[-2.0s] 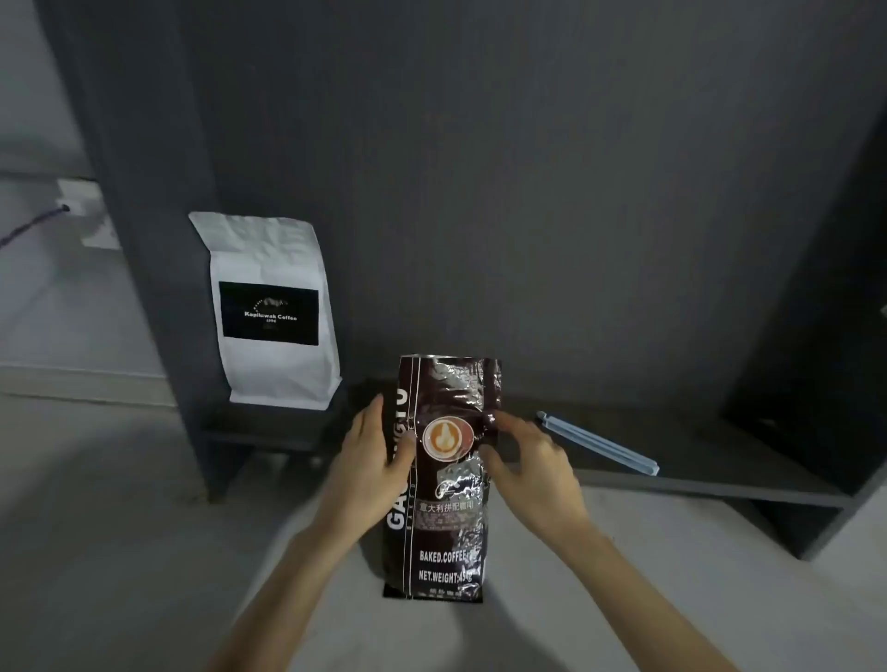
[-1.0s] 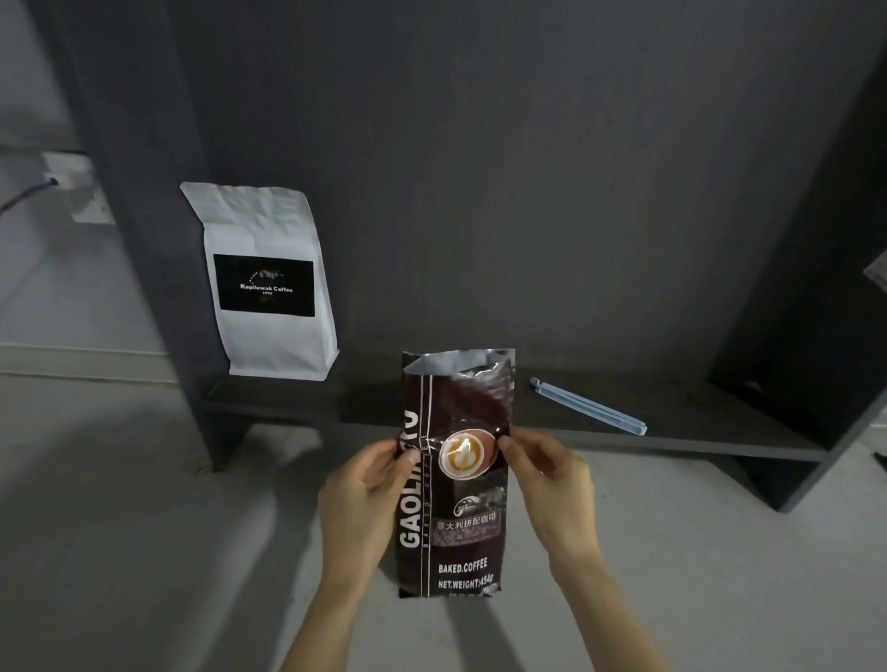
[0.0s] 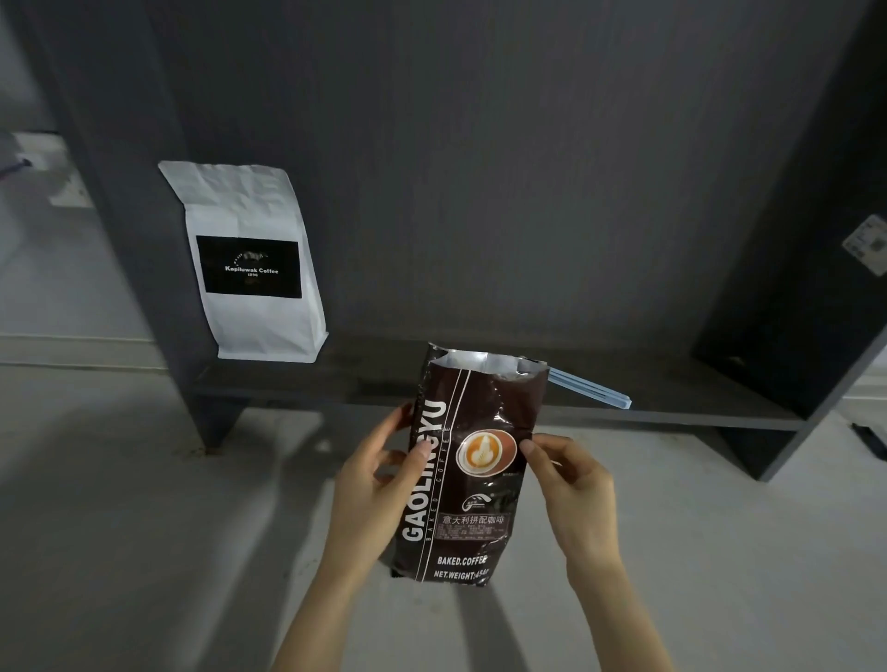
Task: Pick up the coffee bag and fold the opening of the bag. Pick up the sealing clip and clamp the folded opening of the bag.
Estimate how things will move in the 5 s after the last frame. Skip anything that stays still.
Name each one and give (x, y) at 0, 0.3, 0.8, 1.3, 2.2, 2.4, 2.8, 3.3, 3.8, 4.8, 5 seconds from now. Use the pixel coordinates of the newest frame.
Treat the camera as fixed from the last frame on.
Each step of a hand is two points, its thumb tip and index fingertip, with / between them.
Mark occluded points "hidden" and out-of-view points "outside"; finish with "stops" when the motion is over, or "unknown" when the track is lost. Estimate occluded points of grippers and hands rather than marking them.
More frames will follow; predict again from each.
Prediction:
dark brown coffee bag: (467, 467) (465, 473) (457, 508) (460, 509) (458, 511) (457, 510) (462, 503) (490, 473) (485, 468) (487, 472) (490, 473)
light blue sealing clip: (582, 387) (582, 387) (582, 387) (582, 387) (582, 387) (582, 387) (582, 387) (582, 387) (582, 387) (560, 370) (550, 372)
left hand: (430, 441)/(414, 397) (405, 430)/(405, 404) (397, 442)/(411, 440) (402, 431)/(412, 446) (446, 485)/(436, 464) (439, 483)/(436, 468) (444, 469)/(444, 457) (475, 444)/(471, 433) (466, 439)/(466, 428) (469, 445)/(468, 428) (462, 452)/(467, 426)
right hand: (525, 441)/(523, 443) (518, 443)/(533, 427) (522, 457)/(527, 457) (528, 447)/(516, 456) (500, 474)/(502, 459) (502, 471)/(502, 465) (508, 460)/(506, 445) (533, 436)/(530, 421) (578, 384)/(565, 388) (586, 390)/(585, 375) (584, 396)/(567, 376)

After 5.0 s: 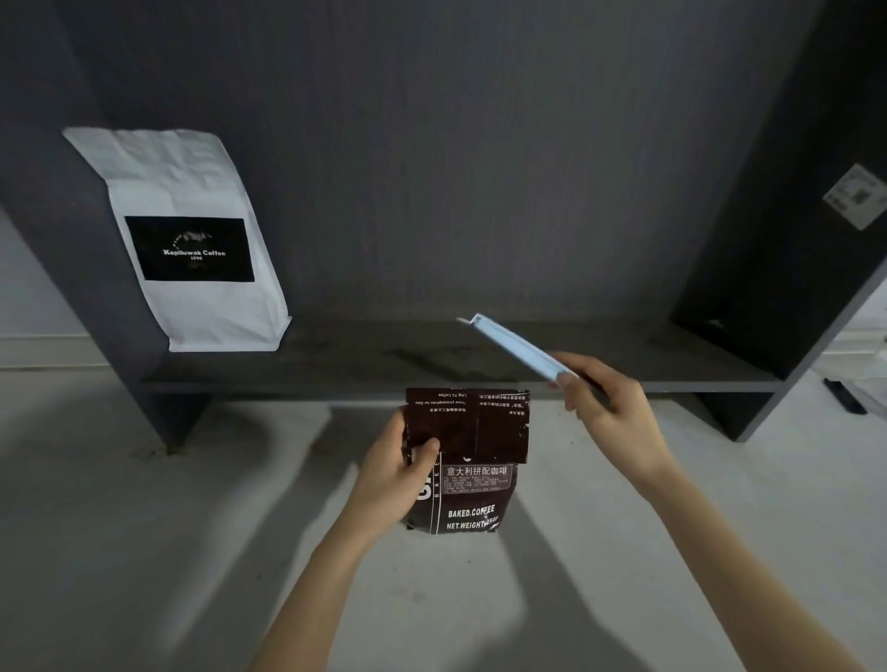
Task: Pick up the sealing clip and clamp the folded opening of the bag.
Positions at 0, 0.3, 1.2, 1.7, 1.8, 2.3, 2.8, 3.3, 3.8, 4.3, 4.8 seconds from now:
dark brown coffee bag: (466, 459) (464, 461) (464, 468) (463, 468) (465, 468) (462, 463) (464, 468) (464, 471) (461, 473) stops
light blue sealing clip: (524, 351) (514, 420) (497, 450) (496, 457) (501, 455) (505, 457) (547, 403) (483, 417) (463, 421) (462, 422) (461, 429)
left hand: (436, 438)/(440, 411) (437, 440)/(421, 382) (411, 409)/(429, 426) (408, 406)/(429, 408) (414, 404)/(434, 410) (416, 407)/(436, 420) (420, 442)/(420, 412) (420, 448)/(412, 407) (417, 450)/(409, 406) (417, 453)/(393, 394) (426, 434)/(418, 398)
right hand: (561, 372)/(542, 352) (524, 437)/(525, 420) (511, 463)/(498, 426) (515, 471)/(497, 439) (511, 472)/(500, 447) (568, 475)/(540, 463) (602, 418)/(587, 400) (534, 420)/(522, 390) (517, 422)/(505, 399) (515, 420)/(507, 404) (517, 426)/(509, 412)

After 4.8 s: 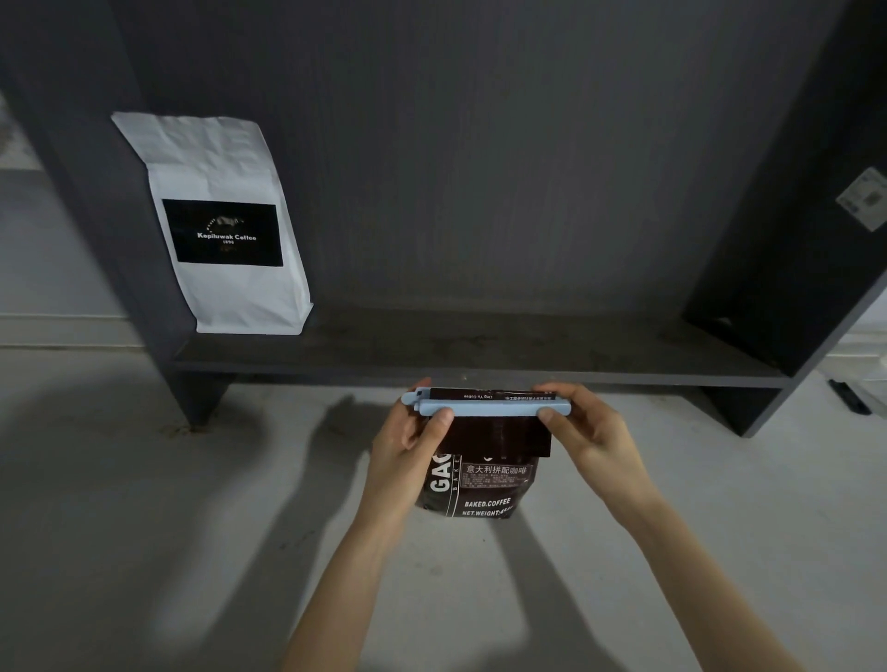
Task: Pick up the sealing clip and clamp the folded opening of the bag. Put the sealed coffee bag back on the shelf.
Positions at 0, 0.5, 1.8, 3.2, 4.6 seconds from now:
dark brown coffee bag: (482, 454) (479, 456) (472, 463) (484, 455) (443, 337)
light blue sealing clip: (488, 406) (482, 408) (483, 411) (488, 407) (438, 264)
left hand: (450, 412)/(443, 379) (453, 411)/(456, 393) (438, 416)/(445, 401) (438, 420)/(442, 395) (386, 381)/(381, 346)
right hand: (538, 408)/(531, 393) (471, 393)/(463, 357) (446, 412)/(436, 387) (516, 397)/(528, 341) (493, 369)/(481, 334)

